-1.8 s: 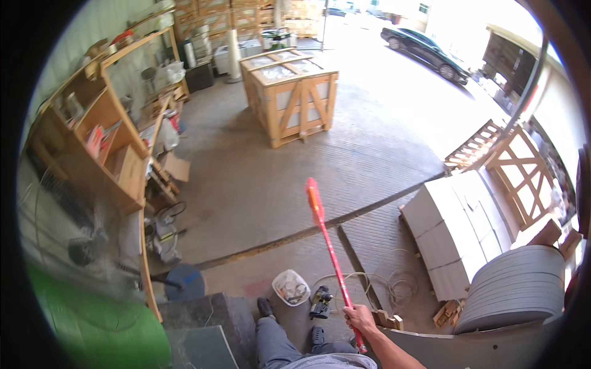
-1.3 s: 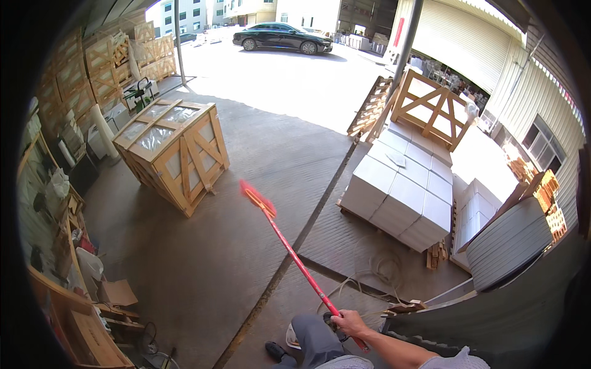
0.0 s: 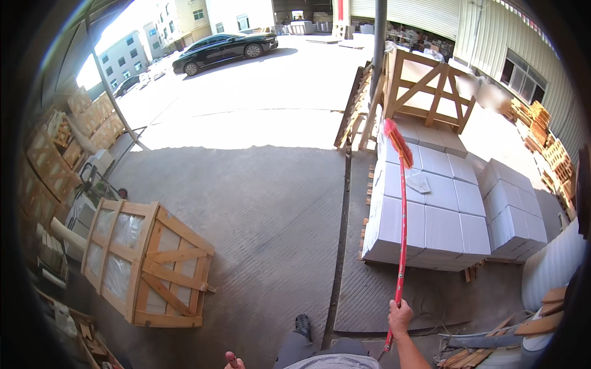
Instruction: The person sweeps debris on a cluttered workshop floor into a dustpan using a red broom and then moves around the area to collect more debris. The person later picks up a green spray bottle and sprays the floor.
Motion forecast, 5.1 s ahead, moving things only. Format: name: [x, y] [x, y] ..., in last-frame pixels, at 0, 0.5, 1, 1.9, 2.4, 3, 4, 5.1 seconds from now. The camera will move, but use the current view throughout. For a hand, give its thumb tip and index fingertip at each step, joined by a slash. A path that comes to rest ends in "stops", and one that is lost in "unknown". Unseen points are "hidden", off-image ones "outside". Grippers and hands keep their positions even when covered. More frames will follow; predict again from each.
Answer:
red broom: [404, 212] [443, 234] [452, 217] [443, 188] stops
long-handled gray dustpan: [231, 360] [278, 244] [399, 147] [431, 165] stops
left hand: [240, 358]/[240, 365] [296, 204]/[291, 213] [392, 78]/[387, 85] [446, 111]/[444, 114] [399, 198]/[394, 198] [395, 264]/[392, 263] [378, 348]/[377, 344] [368, 355]/[368, 349]
right hand: [393, 303]/[393, 306] [410, 286]/[409, 293] [426, 229]/[425, 234] [325, 280]/[319, 279] [315, 291]/[312, 288] [324, 333]/[323, 330] outside unknown

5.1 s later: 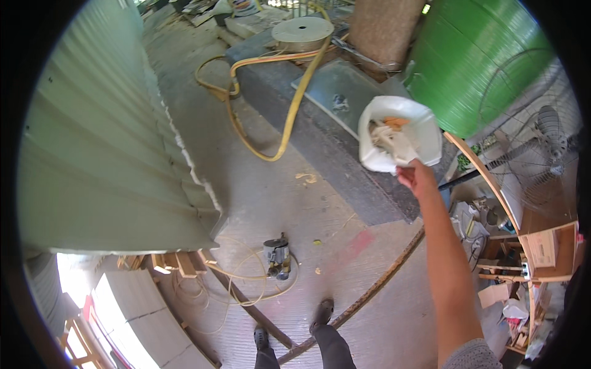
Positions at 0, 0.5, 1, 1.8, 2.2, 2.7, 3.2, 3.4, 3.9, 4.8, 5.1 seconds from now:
black and yellow pneumatic strapping tool: [278, 256] [278, 256] [280, 252] [262, 340] [207, 365] outside outside outside outside hidden hidden
thin beige air hose: [226, 288] [226, 288] [224, 287] [215, 309] [190, 321] [159, 346] [148, 340] [164, 337] [185, 320] [206, 358] [241, 367]
left hand: outside outside [256, 340]/[256, 340] [250, 366]/[249, 366] [226, 356]/[234, 357] outside [155, 368]/[161, 368] outside [150, 368]/outside outside outside
right hand: [412, 160]/[404, 163] [321, 281]/[319, 287] [283, 259]/[276, 264] [287, 350]/[301, 339] outside/[226, 364] outside outside outside outside outside outside

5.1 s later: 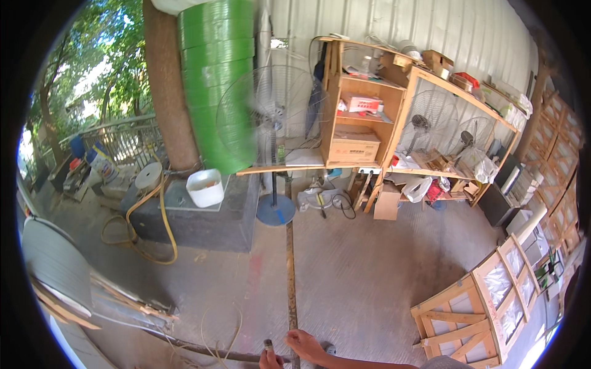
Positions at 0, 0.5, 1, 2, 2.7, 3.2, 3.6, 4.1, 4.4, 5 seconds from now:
thin beige air hose: [217, 346] [264, 291] hidden hidden hidden hidden [315, 180] [308, 203] [285, 250] [296, 249]
green air blow gun: hidden hidden hidden [384, 70] [376, 76] [388, 75] [366, 156] [359, 176] [351, 187] [350, 244]
left hand: [273, 352]/[274, 349] [277, 283]/[284, 285] [322, 232]/[325, 241] [350, 188]/[351, 194] [340, 169]/[339, 175] [348, 167]/[350, 171] [359, 169]/[364, 172] [355, 184]/[353, 183] [345, 194]/[344, 192] [344, 251]/[339, 248]
right hand: [288, 337]/[291, 336] [390, 275]/[384, 279] [385, 219]/[381, 223] [393, 89]/[392, 90] [381, 80]/[382, 82] [395, 84]/[395, 85] [372, 162]/[369, 163] [371, 181]/[362, 183] [363, 198]/[356, 202] [360, 205]/[348, 208]

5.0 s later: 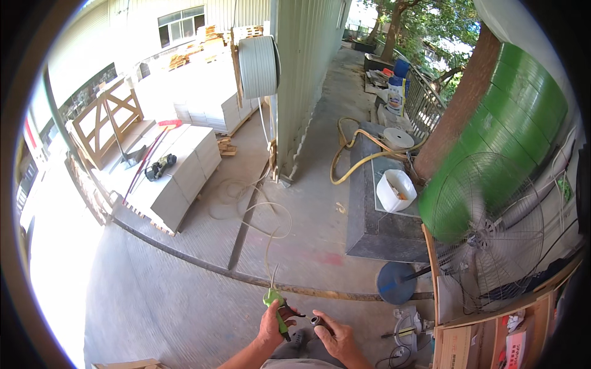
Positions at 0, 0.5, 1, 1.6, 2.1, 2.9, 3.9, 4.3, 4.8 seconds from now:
thin beige air hose: [261, 220] [244, 203] [211, 206] [175, 211] [166, 220] [178, 208] [184, 211] [185, 213] [200, 199]
green air blow gun: [275, 305] [243, 287] [221, 291] [173, 289] [162, 290] [185, 291] [184, 293] [156, 280] [177, 267]
left hand: [279, 304]/[287, 303] [242, 282]/[252, 281] [216, 284]/[226, 282] [172, 282]/[181, 281] [166, 284]/[174, 284] [186, 286]/[194, 289] [185, 289]/[193, 291] [162, 278]/[166, 277] [188, 268]/[193, 271]
right hand: [319, 327]/[320, 311] [288, 298]/[287, 290] [249, 291]/[249, 287] [182, 295]/[194, 295] [177, 295]/[184, 294] [187, 286]/[193, 283] [191, 287]/[200, 292] [190, 281]/[197, 282] [201, 282]/[193, 264]

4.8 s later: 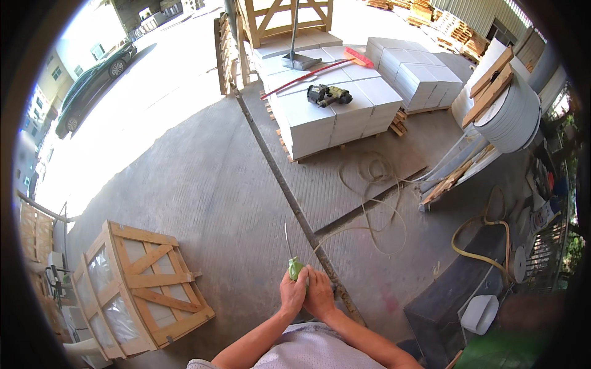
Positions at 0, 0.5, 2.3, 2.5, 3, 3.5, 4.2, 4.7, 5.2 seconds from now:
thin beige air hose: [374, 208] [396, 220] [431, 214] [442, 216] [463, 210] [470, 215] [469, 212] stops
green air blow gun: [295, 269] [371, 285] [472, 251] [480, 244] [491, 215] [486, 210] [480, 209] stops
left hand: [303, 269]/[303, 271] [300, 284]/[298, 283] [381, 246]/[375, 252] [407, 234]/[401, 239] [441, 206]/[439, 210] [461, 203]/[459, 208] [466, 196]/[465, 200] stops
right hand: [303, 287]/[310, 267] [360, 288]/[362, 293] [468, 251]/[466, 254] [476, 245]/[474, 247] [490, 218]/[488, 221] [485, 210]/[484, 213] [479, 209]/[478, 212] stops

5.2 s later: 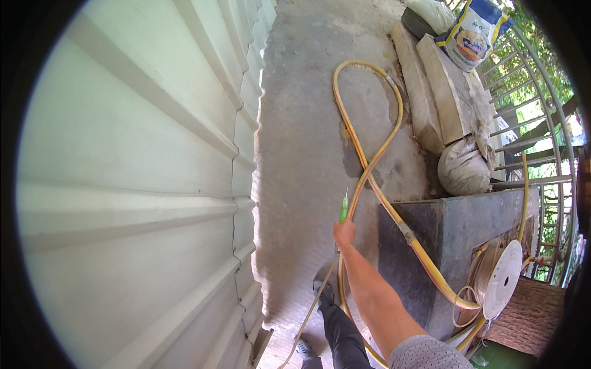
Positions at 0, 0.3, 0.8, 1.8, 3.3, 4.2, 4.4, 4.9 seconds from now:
thin beige air hose: [312, 309] [315, 310] [317, 310] [334, 322] outside outside outside outside
green air blow gun: [344, 209] [347, 213] [352, 222] [381, 222] outside outside outside outside
right hand: [337, 222]/[342, 223] [340, 224]/[346, 223] [345, 232]/[350, 233] [370, 236]/[374, 238] outside outside outside outside

